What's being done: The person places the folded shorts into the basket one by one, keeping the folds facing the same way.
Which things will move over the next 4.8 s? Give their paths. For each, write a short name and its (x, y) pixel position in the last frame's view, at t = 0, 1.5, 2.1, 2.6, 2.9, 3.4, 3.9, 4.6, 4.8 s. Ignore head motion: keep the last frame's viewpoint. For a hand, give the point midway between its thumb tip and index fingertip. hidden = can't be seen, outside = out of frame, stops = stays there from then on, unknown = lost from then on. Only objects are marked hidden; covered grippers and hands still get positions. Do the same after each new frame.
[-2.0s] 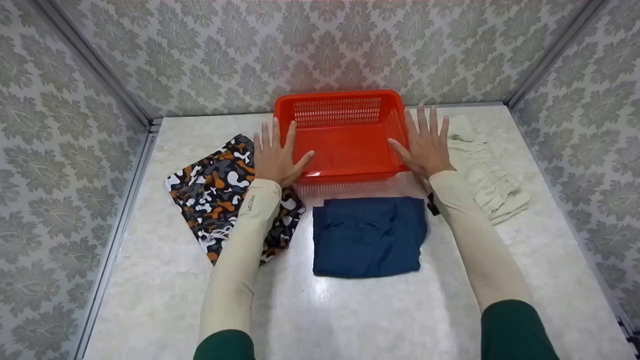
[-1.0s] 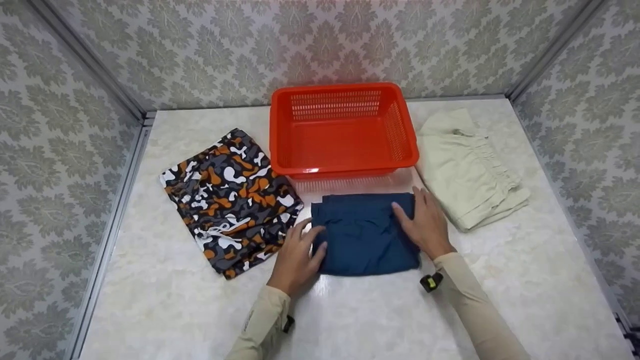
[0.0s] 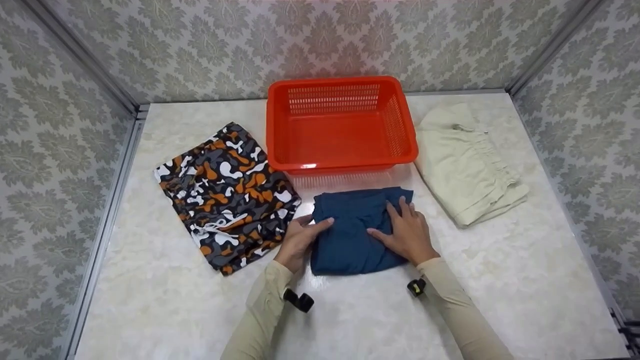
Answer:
folded blue shorts: (360, 231) (355, 234) (357, 200) (347, 126) (343, 118) (341, 129) (340, 139) stops
left hand: (317, 216) (320, 212) (311, 176) (308, 106) (305, 98) (306, 113) (297, 113) (267, 161) (273, 171)
right hand: (372, 216) (371, 214) (384, 177) (379, 112) (372, 104) (368, 112) (376, 97) (408, 169) (406, 182)

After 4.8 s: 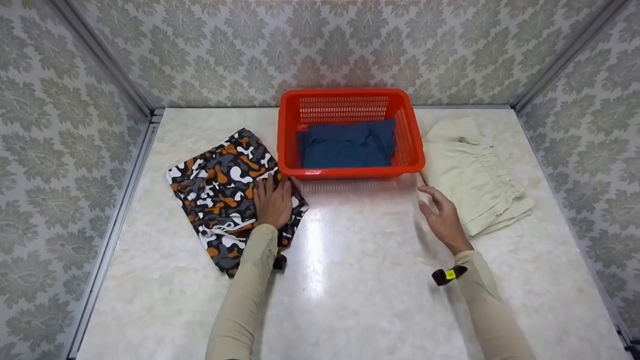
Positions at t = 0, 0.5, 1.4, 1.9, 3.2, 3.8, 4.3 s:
camouflage shorts: (235, 201) (240, 211) (239, 226) (235, 238) (275, 255) (307, 254) (322, 245)
left hand: (282, 177) (290, 201) (284, 179) (288, 193) (340, 257) (367, 273) (377, 274)
right hand: (413, 192) (411, 193) (407, 197) (408, 203) (378, 205) (350, 216) (360, 219)

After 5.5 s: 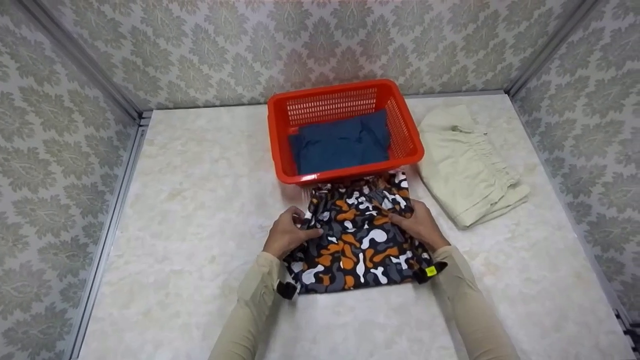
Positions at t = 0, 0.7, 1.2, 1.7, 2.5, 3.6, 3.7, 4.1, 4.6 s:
camouflage shorts: (353, 234) (353, 234) (354, 240) (351, 172) (344, 133) stops
left hand: (308, 221) (305, 221) (300, 222) (296, 156) (296, 124) unknown
right hand: (384, 209) (385, 212) (397, 217) (396, 148) (377, 108) (347, 154) (347, 154) (345, 145) (348, 163)

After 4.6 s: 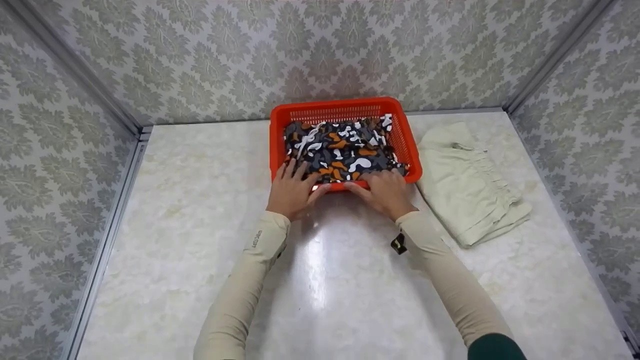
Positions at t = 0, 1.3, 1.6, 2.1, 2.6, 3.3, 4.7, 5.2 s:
folded cream shorts: (471, 187) (472, 183) (471, 186) (469, 209) (458, 235) (434, 245) (358, 245) (353, 245)
left hand: (319, 179) (308, 247) (315, 247) (349, 240) (363, 233) (364, 223) (302, 232) (293, 229)
right hand: (349, 181) (415, 157) (411, 168) (407, 193) (395, 223) (379, 252) (377, 217) (390, 216)

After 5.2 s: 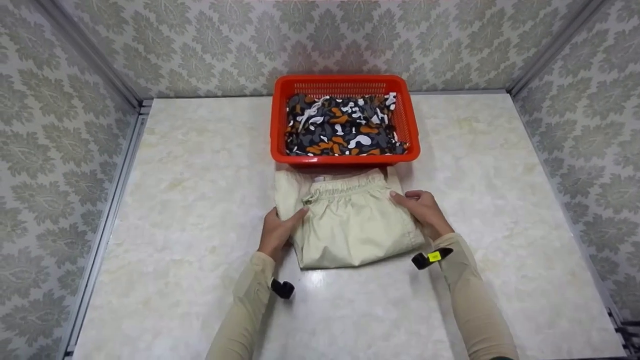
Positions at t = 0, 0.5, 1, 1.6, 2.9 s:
folded cream shorts: (352, 220) (353, 224) (351, 220) (350, 113) (343, 124)
left hand: (293, 204) (305, 219) (301, 214) (298, 109) (332, 134)
right hand: (389, 193) (376, 202) (385, 191) (389, 97) (351, 130)

